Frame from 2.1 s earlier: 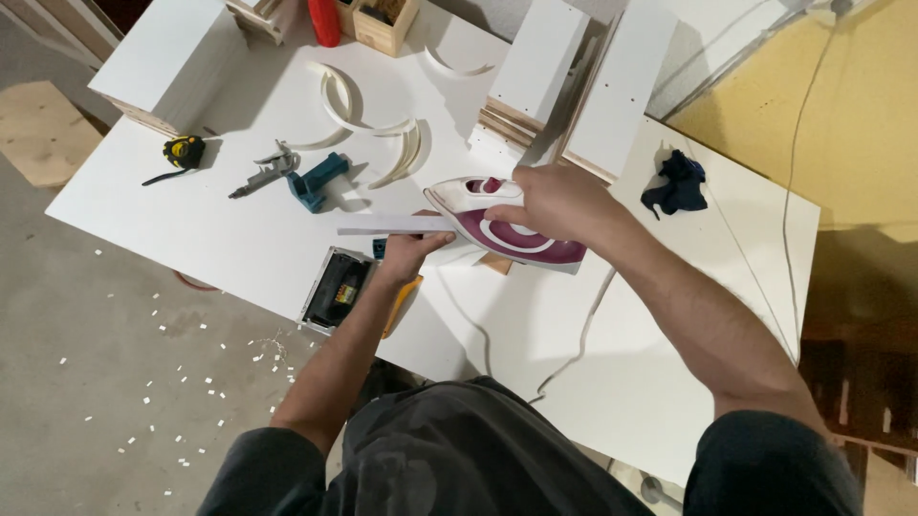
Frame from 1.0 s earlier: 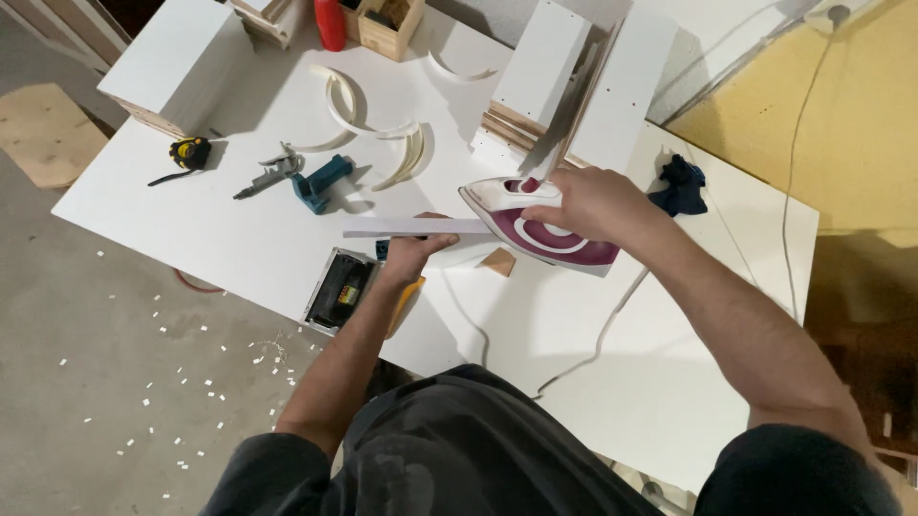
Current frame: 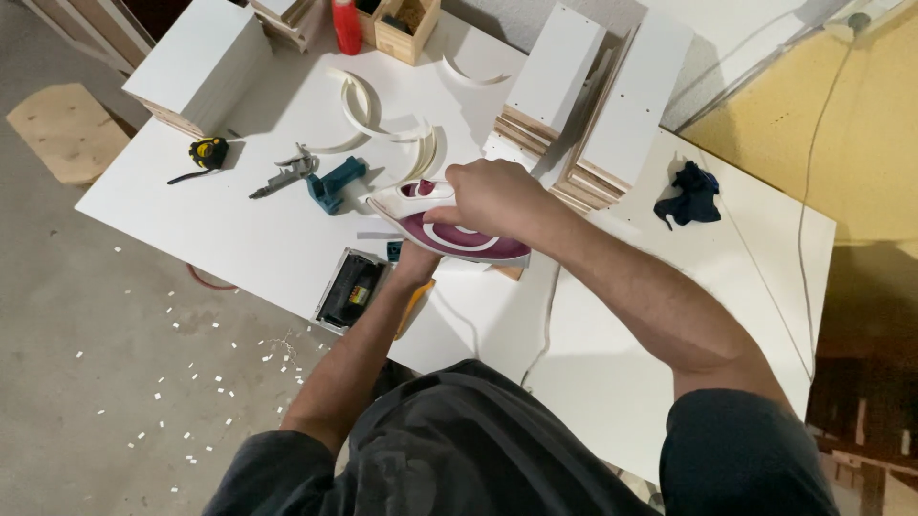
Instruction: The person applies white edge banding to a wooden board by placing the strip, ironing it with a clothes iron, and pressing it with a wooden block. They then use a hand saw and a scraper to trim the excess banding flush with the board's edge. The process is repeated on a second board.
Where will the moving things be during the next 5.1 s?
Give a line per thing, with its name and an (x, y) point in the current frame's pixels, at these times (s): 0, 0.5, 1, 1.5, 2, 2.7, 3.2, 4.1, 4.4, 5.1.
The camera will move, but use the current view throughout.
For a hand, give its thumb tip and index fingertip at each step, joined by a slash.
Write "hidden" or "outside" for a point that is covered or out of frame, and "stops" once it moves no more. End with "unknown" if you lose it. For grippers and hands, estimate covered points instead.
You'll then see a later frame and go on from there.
purple and white clothes iron: (450, 221) (560, 228) (514, 226) (446, 224) (576, 234) (616, 275) (588, 307) stops
small white edge-banded board: (459, 265) (472, 254) (469, 260) (459, 268) (472, 254) (477, 255) (479, 254) (477, 250) (472, 264) (475, 256)
long white paper strip: (379, 234) (442, 227) (413, 230) (374, 238) (439, 228) (445, 229) (445, 229) (508, 184) (489, 186) (489, 186)
small wooden block: (508, 271) (508, 271) (508, 271) (508, 271) (508, 271) (508, 271) (508, 271) (508, 271) (509, 277) (532, 247)
left hand: (469, 235)/(459, 207) (468, 244)/(462, 223) (476, 236)/(469, 212) (468, 236)/(457, 210) (468, 245)/(461, 225) (472, 241)/(462, 223) (468, 241)/(459, 222) (476, 263)/(467, 242) (466, 275)/(459, 255) (470, 267)/(462, 249)
right hand: (425, 219)/(462, 196) (540, 222)/(571, 202) (490, 223)/(525, 203) (417, 225)/(449, 200) (542, 226)/(573, 203) (600, 286)/(614, 290) (565, 327)/(566, 343) (523, 235)/(519, 245) (490, 279)/(511, 260) (526, 271)/(526, 234)

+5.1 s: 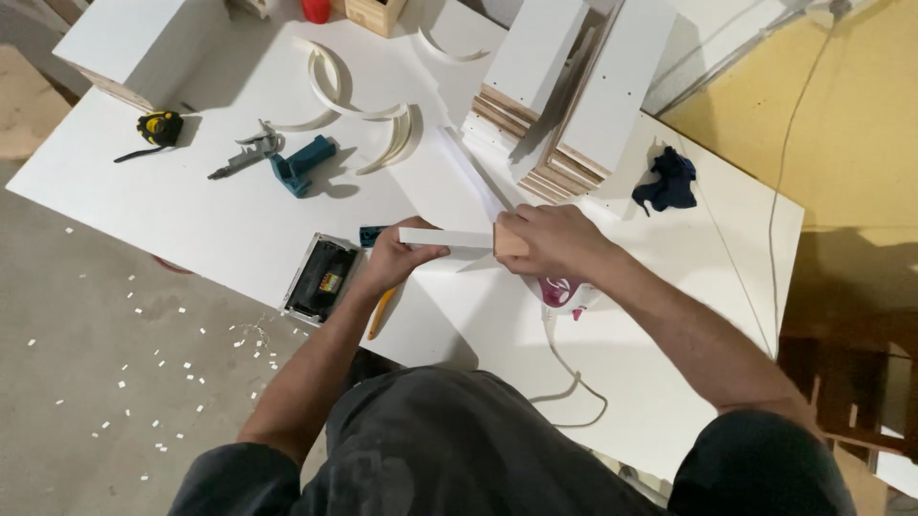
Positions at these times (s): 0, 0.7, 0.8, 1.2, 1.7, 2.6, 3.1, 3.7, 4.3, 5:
small white edge-banded board: (452, 245) (436, 277) (439, 271) (450, 246) (452, 247) (461, 252) (467, 255) (443, 251) stops
small wooden block: (509, 239) (402, 236) (411, 238) (492, 248) (498, 239) (424, 244) (537, 274) (505, 288) (480, 299) (480, 299)
left hand: (446, 256)/(438, 238) (441, 265)/(432, 249) (437, 264)/(430, 248) (445, 258)/(438, 242) (445, 256)/(438, 238) (443, 269)/(439, 255) (461, 263)/(455, 246) (435, 266)/(430, 232) (258, 199)/(260, 185) (317, 202)/(296, 194)
right hand: (503, 262)/(503, 223) (405, 260)/(395, 213) (411, 263)/(406, 217) (492, 270)/(490, 227) (496, 261)/(493, 222) (423, 265)/(415, 221) (537, 289)/(539, 260) (448, 296)/(473, 262) (448, 264)/(459, 252) (455, 260)/(462, 246)

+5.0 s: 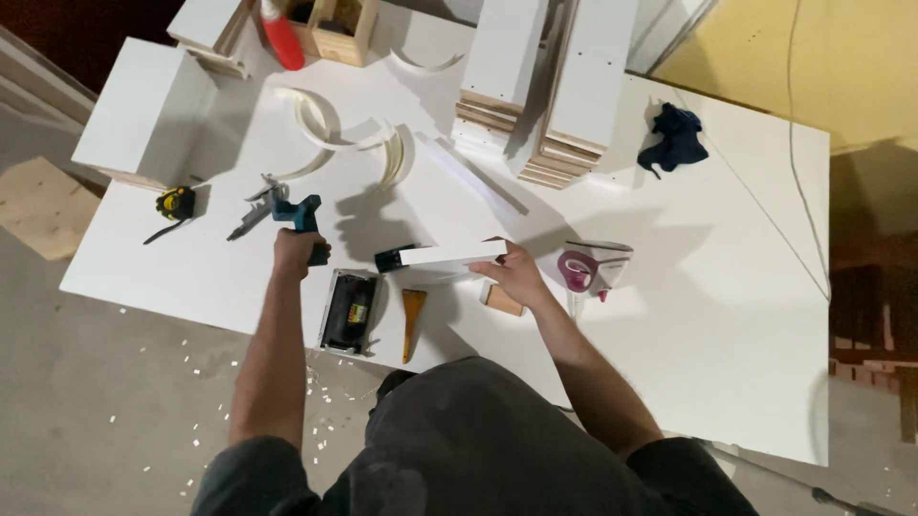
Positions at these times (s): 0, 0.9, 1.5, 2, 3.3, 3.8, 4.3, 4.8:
small white edge-banded board: (452, 259) (454, 263) (460, 271) (478, 269) (485, 270) (489, 274) (489, 273) (449, 267)
teal edge banding end cutter: (300, 219) (534, 229) (519, 241) (525, 240) (445, 308) (466, 316) (451, 317) (419, 299)
left hand: (332, 241)/(312, 236) (498, 237)/(475, 221) (475, 254)/(476, 221) (482, 251)/(477, 222) (480, 281)/(463, 283) (488, 339)/(460, 268) (423, 262)/(401, 217) (429, 270)/(406, 218)
right hand: (472, 269)/(476, 253) (476, 266)/(476, 249) (474, 261)/(484, 261) (507, 267)/(507, 237) (512, 304)/(507, 272) (489, 341)/(470, 285) (489, 315)/(485, 280) (461, 292)/(453, 268)

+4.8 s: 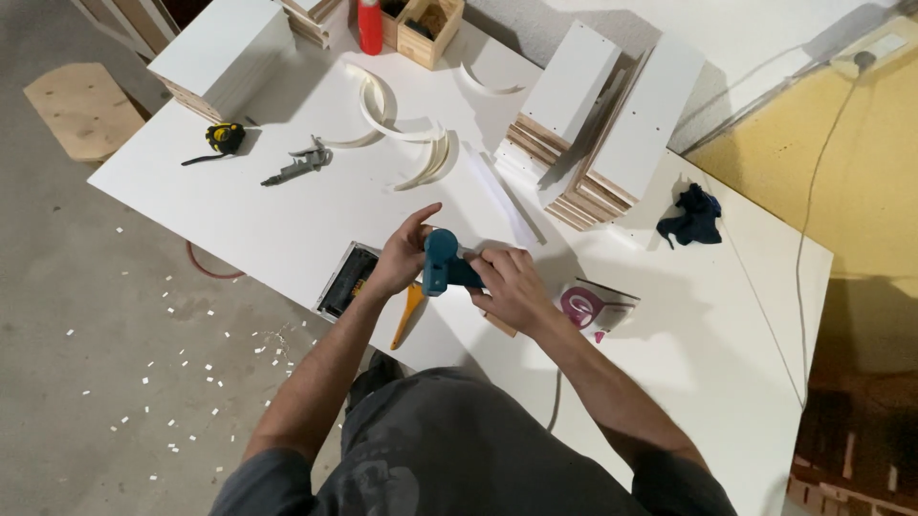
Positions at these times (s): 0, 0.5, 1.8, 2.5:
teal edge banding end cutter: (446, 264) (441, 248) (441, 239) (271, 321)
left hand: (445, 259)/(439, 204) (442, 253)/(439, 204) (449, 205)/(433, 226) (263, 322)/(251, 304)
right hand: (471, 285)/(471, 259) (465, 272)/(463, 245) (462, 266)/(469, 241) (466, 274)/(469, 242)

